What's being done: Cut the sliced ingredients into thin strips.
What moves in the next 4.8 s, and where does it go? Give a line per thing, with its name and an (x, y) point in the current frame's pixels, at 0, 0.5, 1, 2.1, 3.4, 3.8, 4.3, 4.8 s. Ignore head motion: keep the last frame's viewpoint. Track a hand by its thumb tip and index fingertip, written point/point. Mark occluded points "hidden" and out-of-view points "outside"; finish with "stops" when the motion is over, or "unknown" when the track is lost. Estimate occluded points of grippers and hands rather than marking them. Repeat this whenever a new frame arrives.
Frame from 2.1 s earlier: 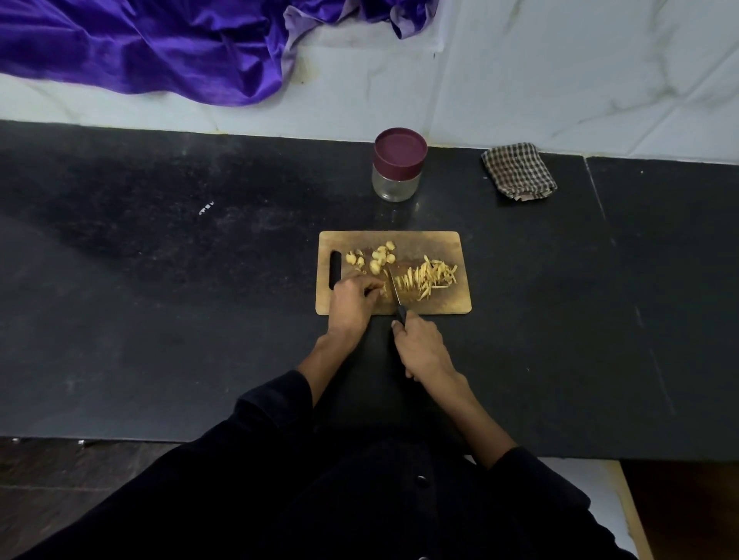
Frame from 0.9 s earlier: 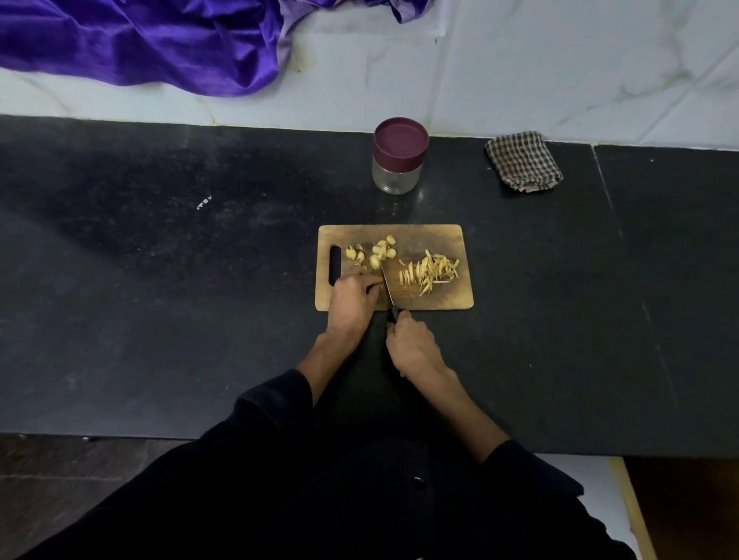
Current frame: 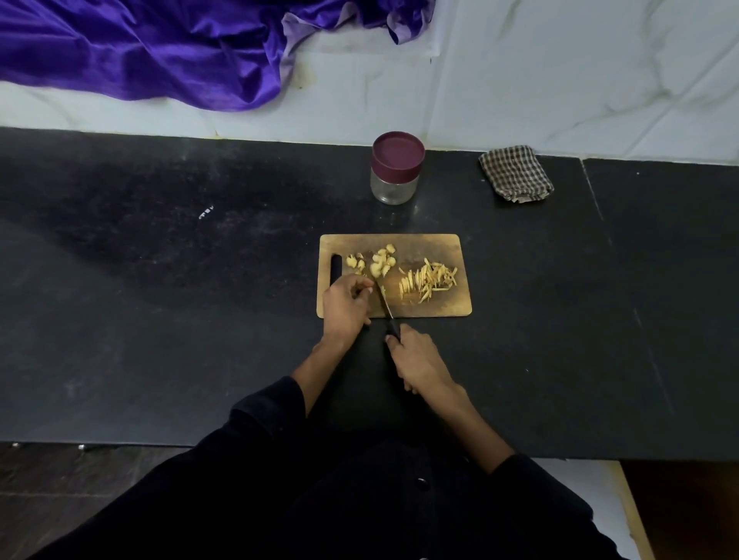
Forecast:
black-handled kitchen knife: (389, 314) (416, 306) (416, 304) (420, 303) (418, 305) (419, 307) (417, 303) (397, 307)
small stack of ginger slices: (376, 269) (376, 269) (375, 266) (384, 289) stops
left hand: (367, 288)/(369, 284) (370, 273)/(367, 260) (373, 271)/(369, 258) (382, 274)/(385, 268) (387, 286)/(385, 281) (385, 281)/(383, 280) (377, 286)/(378, 276) (380, 293)/(382, 281)
right hand: (390, 333)/(397, 341) (411, 323)/(415, 331) (412, 323)/(416, 329) (415, 323)/(419, 328) (414, 326)/(419, 332) (414, 326)/(419, 330) (412, 324)/(416, 328) (393, 325)/(400, 329)

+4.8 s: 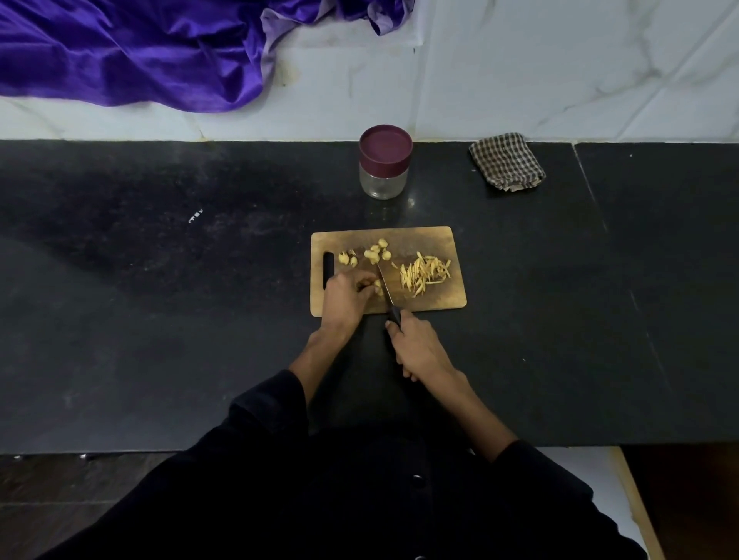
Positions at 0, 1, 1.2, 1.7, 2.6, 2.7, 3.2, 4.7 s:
left hand: (374, 289)/(375, 277) (374, 286)/(375, 277) (372, 288)/(375, 279) (368, 285)/(371, 273) (371, 287)/(374, 277) (371, 287)/(374, 277) (369, 285)/(372, 278) (353, 281)/(358, 274)
right hand: (388, 321)/(395, 325) (391, 331)/(399, 334) (391, 328)/(399, 333) (392, 323)/(399, 330) (388, 336)/(396, 342) (392, 330)/(400, 338) (380, 319)/(388, 325) (395, 327)/(403, 333)

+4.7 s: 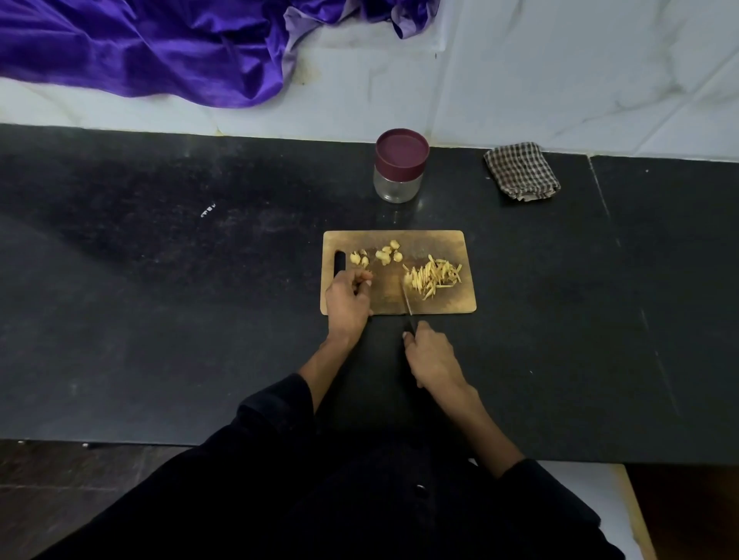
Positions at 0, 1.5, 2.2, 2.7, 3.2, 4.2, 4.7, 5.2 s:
small stack of ginger slices: (359, 259) (386, 286) stops
left hand: (363, 284)/(368, 277) (384, 277)/(381, 272) (367, 261)/(367, 256) (382, 279)/(386, 278) (388, 278)/(391, 278) (383, 297)/(382, 280) (386, 292)/(385, 270) (385, 290)/(385, 270)

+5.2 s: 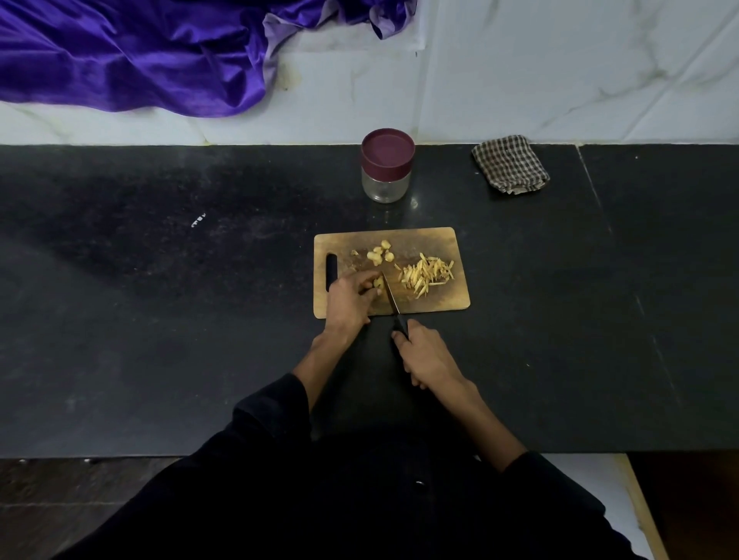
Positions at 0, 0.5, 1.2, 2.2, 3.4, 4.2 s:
black-handled kitchen knife: (396, 311) (397, 304) (389, 300) stops
right hand: (395, 330)/(401, 339) (394, 322)/(401, 329) (386, 319)/(394, 327) (384, 316)/(392, 322) stops

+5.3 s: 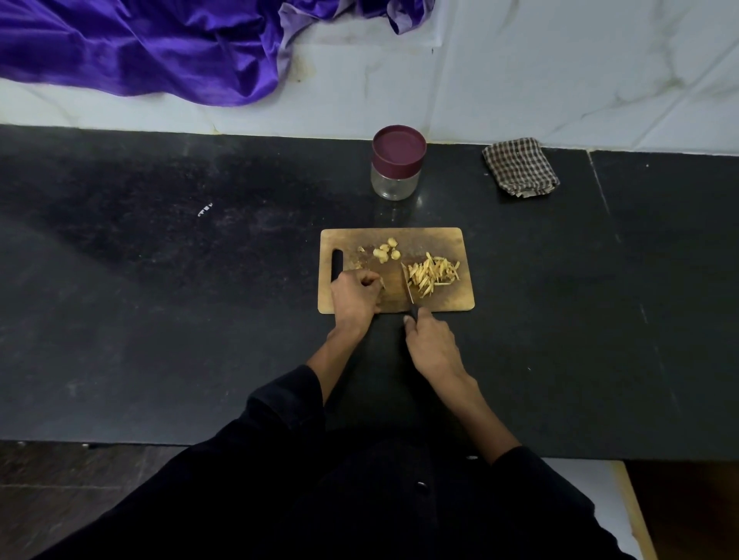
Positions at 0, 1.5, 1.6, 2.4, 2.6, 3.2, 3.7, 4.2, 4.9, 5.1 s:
black-handled kitchen knife: (411, 300) (388, 306) (389, 308) (415, 299) (417, 298) (416, 295) (415, 296) (415, 297) (406, 300) (394, 300)
small stack of ginger slices: hidden (364, 272) (362, 271) (375, 281) stops
left hand: (376, 281)/(380, 278) (354, 279)/(358, 270) (346, 278)/(349, 269) (374, 279)/(377, 271) (371, 274)/(374, 260) (378, 251)/(379, 251) (382, 267)/(382, 264) (379, 275)/(380, 270) (373, 288)/(375, 270) (376, 292)/(374, 266)
right hand: (405, 314)/(411, 319) (383, 321)/(390, 327) (388, 321)/(394, 327) (407, 316)/(411, 319) (408, 314)/(413, 318) (408, 313)/(413, 318) (408, 315)/(413, 320) (407, 315)/(412, 320) (400, 319)/(406, 325) (391, 318)/(397, 325)

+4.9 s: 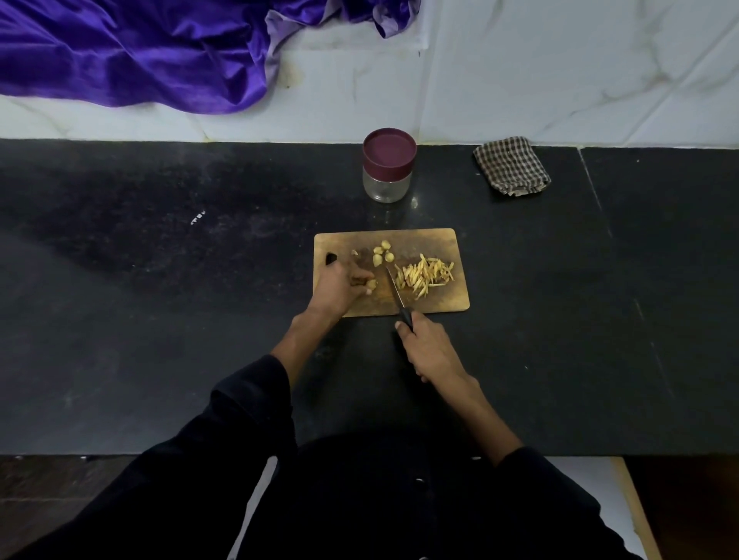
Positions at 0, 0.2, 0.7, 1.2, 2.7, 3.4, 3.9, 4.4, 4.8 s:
black-handled kitchen knife: (401, 303) (389, 303) (382, 299) (377, 302) (378, 307) (377, 302) (375, 304) (395, 298) (379, 298)
right hand: (395, 321)/(401, 327) (386, 321)/(393, 328) (375, 316)/(383, 324) (377, 323)/(385, 321) (379, 328)/(388, 328) (369, 318)/(380, 323) (372, 326)/(382, 324) (389, 314)/(396, 319) (375, 317)/(381, 324)

